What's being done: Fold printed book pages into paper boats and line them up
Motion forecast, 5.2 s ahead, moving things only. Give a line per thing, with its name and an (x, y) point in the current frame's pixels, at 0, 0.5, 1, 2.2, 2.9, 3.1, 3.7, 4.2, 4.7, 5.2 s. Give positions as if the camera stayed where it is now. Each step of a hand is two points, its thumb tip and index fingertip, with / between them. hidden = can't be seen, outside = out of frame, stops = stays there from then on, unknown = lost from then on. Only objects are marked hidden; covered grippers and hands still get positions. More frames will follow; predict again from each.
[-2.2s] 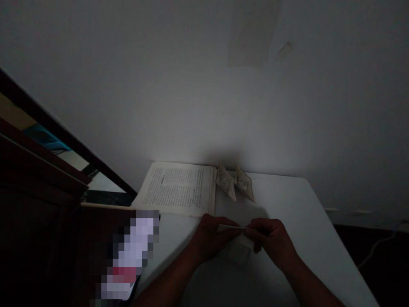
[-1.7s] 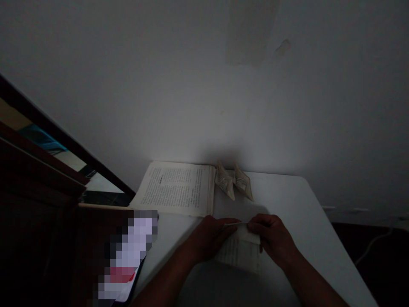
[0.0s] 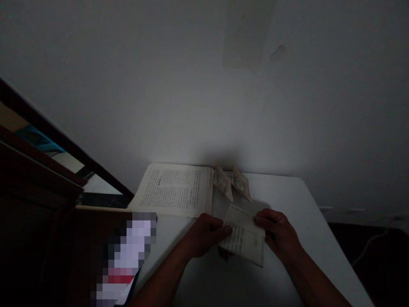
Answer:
folded printed book page: (243, 235) (245, 234) (245, 233) (242, 203) (244, 199) (242, 201) (234, 206) (235, 206) (234, 207) (238, 204)
left hand: (233, 227)/(225, 245) (233, 235)/(236, 253) (236, 245)/(241, 257) (240, 225)/(241, 226) (224, 211)/(231, 217) (227, 208)/(231, 218) (232, 212)/(233, 219) (229, 213)/(230, 219) (231, 213)/(229, 219) (223, 214)/(217, 202)
right hand: (254, 221)/(256, 223) (255, 219)/(257, 222) (253, 220)/(257, 224) (258, 209)/(257, 214) (252, 215)/(255, 218) (251, 215)/(254, 219) (243, 221)/(248, 227) (241, 223)/(248, 229) (241, 224)/(249, 231) (248, 219)/(249, 220)

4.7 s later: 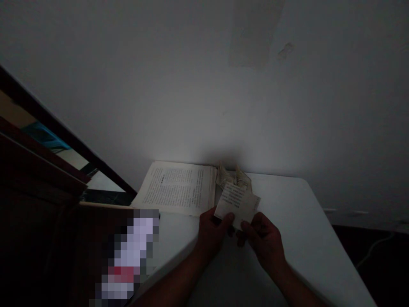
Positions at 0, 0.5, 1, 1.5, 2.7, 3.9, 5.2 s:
left hand: (234, 213)/(232, 218) (225, 213)/(219, 201) (226, 217)/(225, 209) (236, 213)/(235, 232) (227, 208)/(224, 223) (232, 214)/(226, 214) (229, 211)/(233, 210)
right hand: (244, 223)/(252, 231) (250, 219)/(251, 220) (250, 219)/(250, 218) (242, 224)/(247, 228) (250, 222)/(258, 228) (252, 223)/(263, 229) (253, 222)/(263, 227)

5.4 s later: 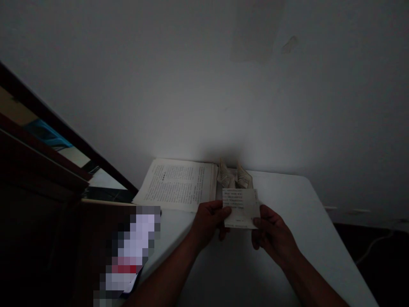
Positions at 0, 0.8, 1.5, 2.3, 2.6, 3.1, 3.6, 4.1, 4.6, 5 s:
folded printed book page: (241, 209) (239, 212) (238, 213) (235, 214) (235, 214) (236, 216) (245, 228) (243, 230) (233, 226) (234, 227)
left hand: (232, 209)/(236, 209) (231, 206)/(234, 209) (229, 202)/(231, 210) (229, 205)/(231, 209) (222, 198)/(225, 194) (237, 223)/(234, 199) (244, 229)/(244, 231) (241, 224)/(247, 224) (225, 207)/(233, 201) (234, 215)/(232, 205)
right hand: (253, 218)/(263, 223) (252, 221)/(262, 225) (250, 222)/(261, 225) (248, 223)/(259, 226) (249, 223)/(260, 226) (244, 231)/(250, 236) (249, 231)/(246, 233) (246, 234)/(250, 242) (244, 233)/(253, 240) (245, 229)/(256, 234)

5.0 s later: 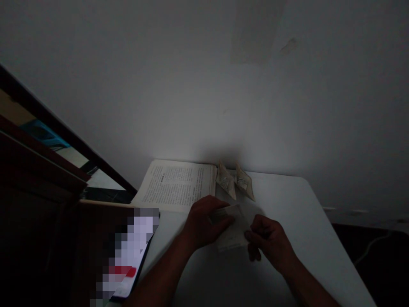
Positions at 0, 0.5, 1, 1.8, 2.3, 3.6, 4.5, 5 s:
folded printed book page: (233, 229) (231, 237) (244, 234) (242, 249) (245, 247) (236, 212) (239, 206) (241, 203)
left hand: (232, 218)/(231, 207) (228, 216)/(227, 219) (227, 226)/(225, 229) (232, 227)/(235, 229) (235, 232)/(225, 243) (240, 217)/(243, 227) (219, 201)/(220, 191) (226, 208)/(225, 219)
right hand: (244, 232)/(255, 237) (242, 236)/(253, 239) (256, 222)/(260, 227) (251, 232)/(257, 235) (256, 230)/(262, 231) (255, 218)/(260, 222) (257, 214)/(263, 217) (250, 220)/(256, 223)

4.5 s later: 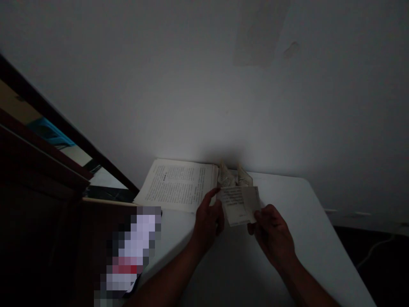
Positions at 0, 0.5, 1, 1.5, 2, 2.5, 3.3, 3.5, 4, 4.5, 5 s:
folded printed book page: (240, 206) (242, 203) (240, 218) (233, 217) (235, 212) (237, 210) (241, 222) (247, 228) (246, 238) (248, 241) (247, 236)
left hand: (220, 200)/(221, 191) (227, 207)/(227, 218) (239, 227)/(231, 199) (233, 214)/(231, 207) (241, 218)/(240, 219) (244, 220)/(245, 222) (241, 231)/(236, 214) (235, 254)/(234, 206) (236, 253)/(235, 243) (232, 252)/(235, 246) (228, 242)/(227, 245)
right hand: (258, 214)/(264, 217) (251, 219)/(256, 223) (259, 227)/(250, 218) (252, 220)/(246, 219) (245, 225)/(250, 225) (247, 222)/(251, 224) (255, 214)/(255, 214) (260, 218)/(259, 218) (267, 251)/(258, 240) (266, 260)/(255, 243) (269, 251)/(260, 245)

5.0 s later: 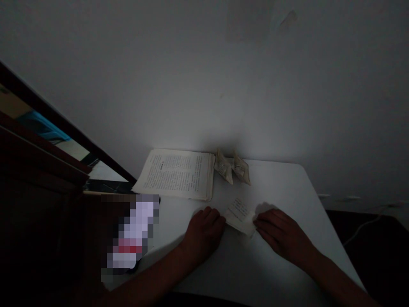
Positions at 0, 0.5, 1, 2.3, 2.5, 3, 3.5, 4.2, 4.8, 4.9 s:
left hand: (223, 223)/(222, 226) (227, 224)/(229, 222) (243, 250)/(243, 220) (242, 247)/(243, 244) (241, 243)/(241, 244) (240, 241)/(240, 231) (237, 233)/(239, 226) (238, 234)/(244, 214) (243, 233)/(244, 204) (242, 229)/(244, 201)
right hand: (261, 229)/(253, 224) (259, 229)/(253, 223) (256, 239)/(246, 217) (250, 245)/(245, 240) (250, 245)/(247, 237) (250, 242)/(254, 226) (249, 237)/(253, 225) (247, 235)/(251, 225) (248, 232)/(251, 228) (248, 231)/(253, 230)

